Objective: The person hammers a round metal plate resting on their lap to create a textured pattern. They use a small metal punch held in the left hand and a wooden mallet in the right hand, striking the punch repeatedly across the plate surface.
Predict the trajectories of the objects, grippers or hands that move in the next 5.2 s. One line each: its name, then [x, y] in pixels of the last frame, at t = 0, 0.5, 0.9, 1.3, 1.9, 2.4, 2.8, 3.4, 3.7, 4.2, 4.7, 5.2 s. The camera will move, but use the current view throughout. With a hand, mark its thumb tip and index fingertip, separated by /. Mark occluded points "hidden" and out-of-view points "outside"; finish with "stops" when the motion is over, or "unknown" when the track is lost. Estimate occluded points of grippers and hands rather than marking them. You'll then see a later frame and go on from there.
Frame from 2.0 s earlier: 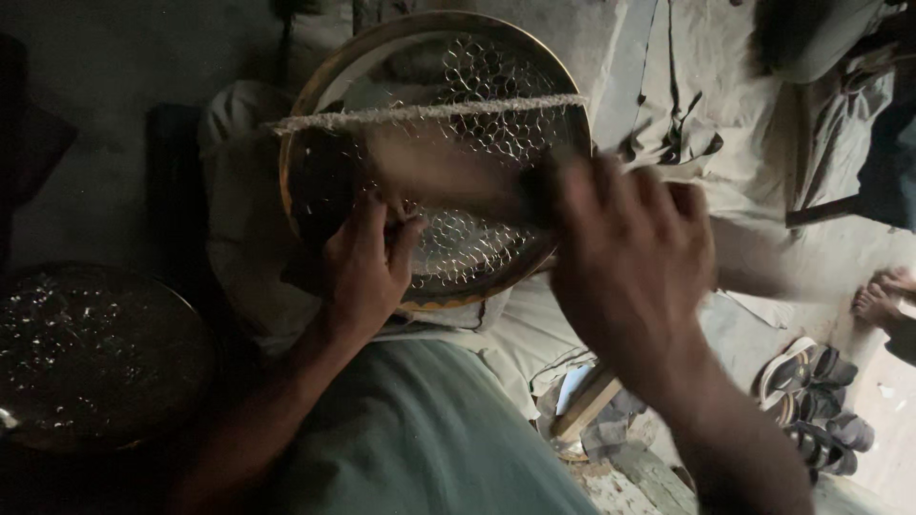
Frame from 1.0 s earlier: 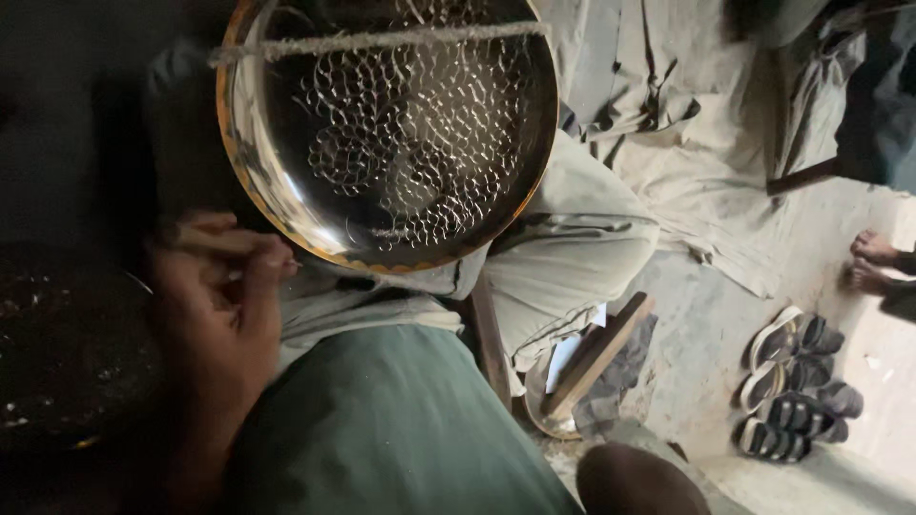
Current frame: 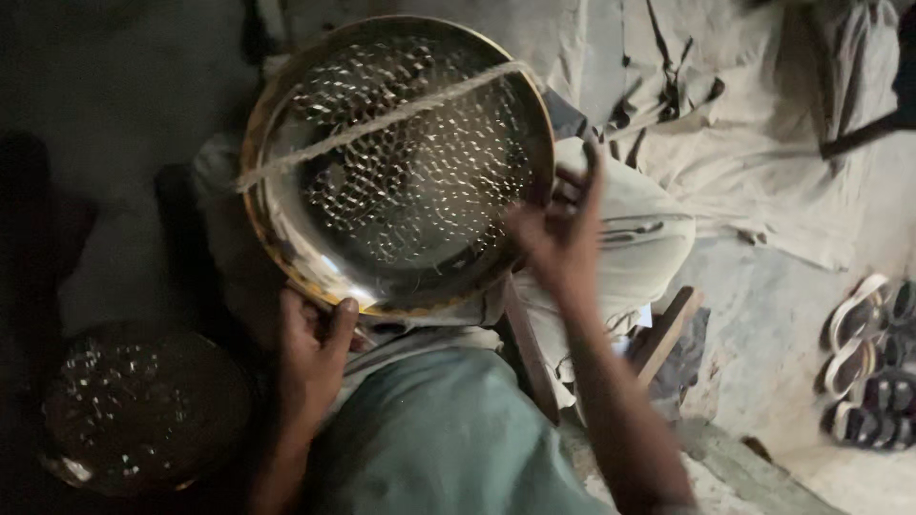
small metal punch: [240, 262] [230, 282] [332, 218] [501, 199] [511, 262] [516, 274] [511, 253] [449, 206] [409, 220] [484, 220] [504, 240] [505, 267]
wooden bar mallet: [530, 351] [530, 351] [522, 362] [579, 297] [591, 297] [587, 314] [576, 306] [575, 217] [506, 198] [600, 267] [649, 305] [567, 344]
left hand: [350, 307]/[331, 286] [267, 287]/[234, 269] [366, 238]/[343, 211] [496, 237]/[516, 191] [467, 250]/[521, 260] [478, 261]/[520, 270] [483, 241]/[513, 245] [458, 230]/[455, 202] [431, 229]/[416, 215] [480, 241]/[486, 207] [479, 250]/[509, 227] [471, 251]/[517, 261]
right hand: [515, 209]/[593, 140] [519, 250]/[598, 210] [528, 296]/[540, 272] [562, 317]/[591, 296] [524, 310]/[543, 304] [527, 310]/[550, 305] [547, 322]/[568, 300] [583, 256]/[588, 220] [589, 231]/[582, 198] [569, 333]/[607, 306] [580, 352]/[608, 327] [545, 374]/[573, 358]

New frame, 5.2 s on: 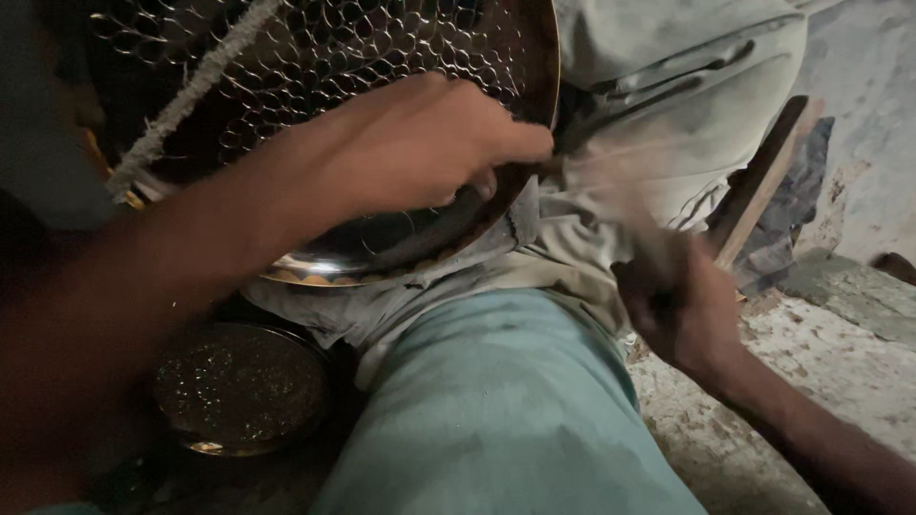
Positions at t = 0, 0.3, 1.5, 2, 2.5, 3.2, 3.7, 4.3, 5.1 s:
small metal punch: [532, 167] [534, 205] [439, 115] [367, 165] [475, 118] [545, 262] hidden hidden outside
wooden bar mallet: [644, 229] [645, 261] [614, 104] [434, 74] [674, 134] [575, 195] hidden hidden hidden
left hand: [479, 159]/[549, 152] [493, 194]/[529, 194] [440, 144]/[432, 110] [400, 167]/[369, 154] [467, 165]/[468, 107] [534, 326]/[537, 300] outside outside outside
right hand: [621, 274]/[655, 247] [608, 304]/[646, 254] [669, 152]/[672, 82] [630, 96]/[592, 8] [721, 180]/[723, 122] [593, 251]/[565, 249] outside outside outside

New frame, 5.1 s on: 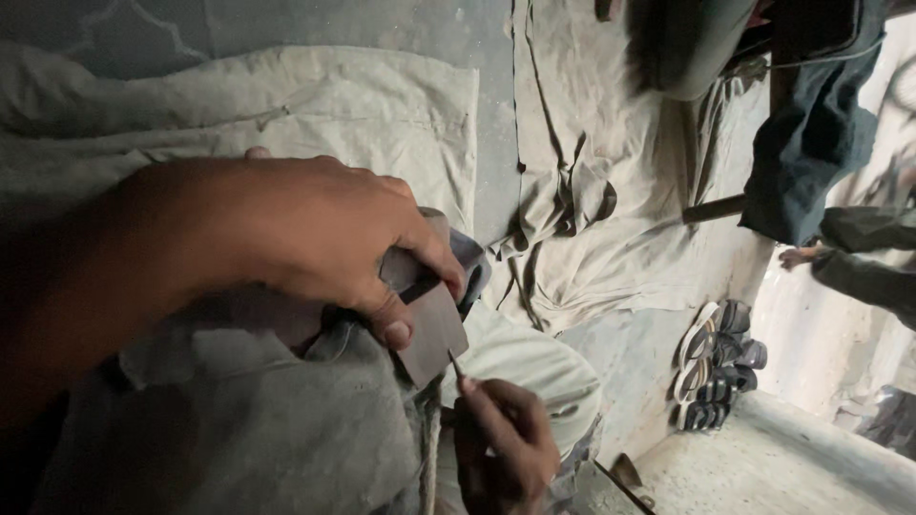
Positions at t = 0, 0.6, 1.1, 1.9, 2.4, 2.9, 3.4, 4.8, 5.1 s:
small metal punch: [458, 370] [458, 382] [460, 382] [452, 388] [461, 358] [460, 378] [459, 399] [456, 410] [481, 398]
small flat sharpening stone: [428, 333] [430, 330] [428, 334] [427, 342] [430, 345] [435, 341] [432, 355] [440, 360] [437, 370]
left hand: [405, 365]/[455, 290] [407, 350]/[441, 294] [411, 333]/[439, 290] [406, 344]/[442, 283] [412, 362]/[456, 292] [412, 353]/[449, 283] [412, 359]/[448, 285] [424, 364]/[466, 299] [418, 370]/[456, 307]
right hand: [466, 409]/[466, 377] [458, 438]/[454, 396] [473, 414]/[483, 385] [481, 406]/[473, 384] [483, 411]/[482, 387] [482, 399]/[486, 418] [483, 424]/[479, 400] [484, 420]/[481, 403] [469, 427]/[493, 408]

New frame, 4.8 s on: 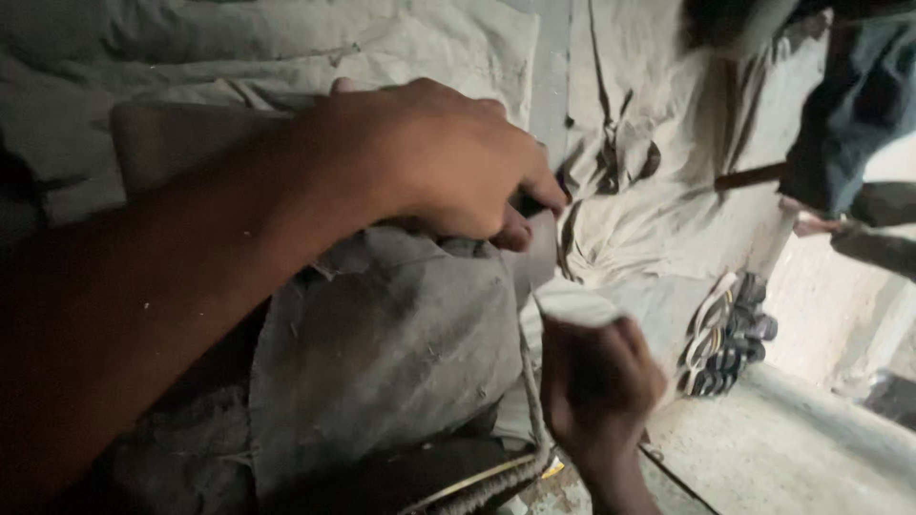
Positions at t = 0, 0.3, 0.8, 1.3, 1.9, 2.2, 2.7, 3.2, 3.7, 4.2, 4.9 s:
small metal punch: [540, 308] [562, 298] [536, 319] [533, 311] [535, 252] [540, 262] [539, 304] [546, 287] [549, 280] [564, 318] [548, 333]
small flat sharpening stone: [534, 255] [532, 262] [534, 261] [534, 259] [535, 254] [533, 259] [534, 267] [534, 269] [536, 266] [538, 273] [537, 276]
left hand: [524, 254]/[557, 200] [521, 256]/[547, 208] [528, 253]/[538, 211] [533, 254]/[543, 213] [525, 261]/[549, 206] [526, 263]/[562, 208] [521, 262]/[558, 205] [515, 263]/[547, 216] [511, 263]/[536, 213] [530, 271]/[551, 216] [529, 273]/[539, 226]
right hand: [566, 317]/[566, 299] [549, 325]/[576, 305] [533, 341]/[547, 314] [540, 336]/[550, 316] [548, 310]/[552, 295] [550, 314]/[553, 299] [549, 310]/[546, 297] [555, 309]/[554, 303] [560, 306]/[557, 292] [533, 341]/[563, 312] [545, 353]/[560, 321]

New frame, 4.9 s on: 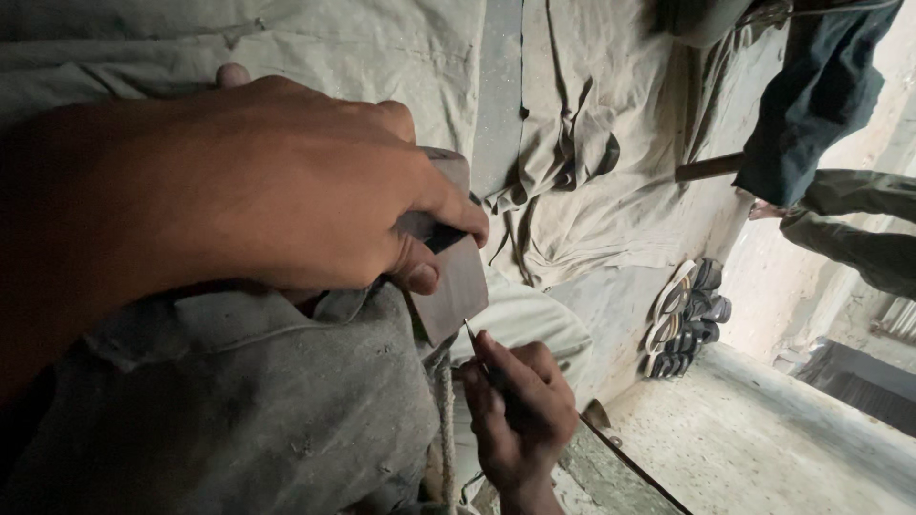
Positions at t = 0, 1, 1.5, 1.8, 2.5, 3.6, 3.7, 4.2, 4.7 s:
small metal punch: [477, 348] [472, 336] [469, 329] [472, 310] [479, 268] outside outside outside outside
small flat sharpening stone: [449, 290] [453, 290] [457, 289] [459, 288] [470, 266] hidden hidden hidden hidden
left hand: [433, 291]/[456, 226] [439, 296]/[467, 225] [434, 286]/[471, 213] [445, 283]/[487, 205] [453, 276]/[489, 213] outside outside outside outside
right hand: [473, 370]/[489, 335] [489, 342]/[493, 344] [488, 328]/[496, 335] [490, 327]/[495, 340] [500, 314]/[499, 326] outside outside outside [515, 484]/[568, 447]

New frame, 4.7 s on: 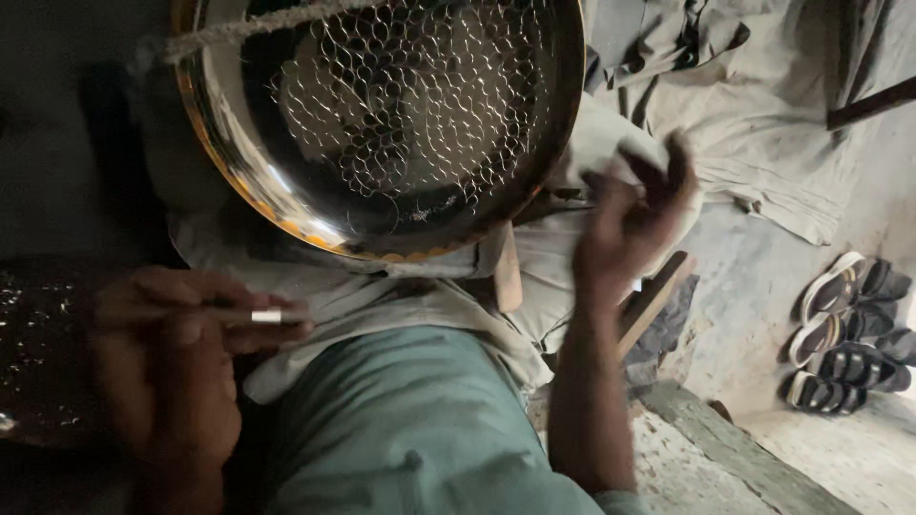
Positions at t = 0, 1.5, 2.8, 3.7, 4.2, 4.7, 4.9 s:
small metal punch: [229, 316] [524, 145] [524, 149] [555, 170] [485, 124] [472, 148] [502, 135]
wooden bar mallet: [507, 275] [666, 146] [749, 139] [750, 236] [638, 93] [593, 117] [656, 107]
left hand: [200, 306]/[197, 285] [521, 172]/[539, 123] [521, 188]/[523, 146] [528, 201]/[560, 156] [494, 169]/[490, 122] [495, 171]/[475, 148] [512, 175]/[508, 117]
right hand: [614, 169]/[677, 139] [717, 182]/[724, 144] [723, 188]/[731, 148] [668, 275]/[721, 249] [704, 173]/[695, 80] [658, 198]/[643, 153] [672, 183]/[664, 131]

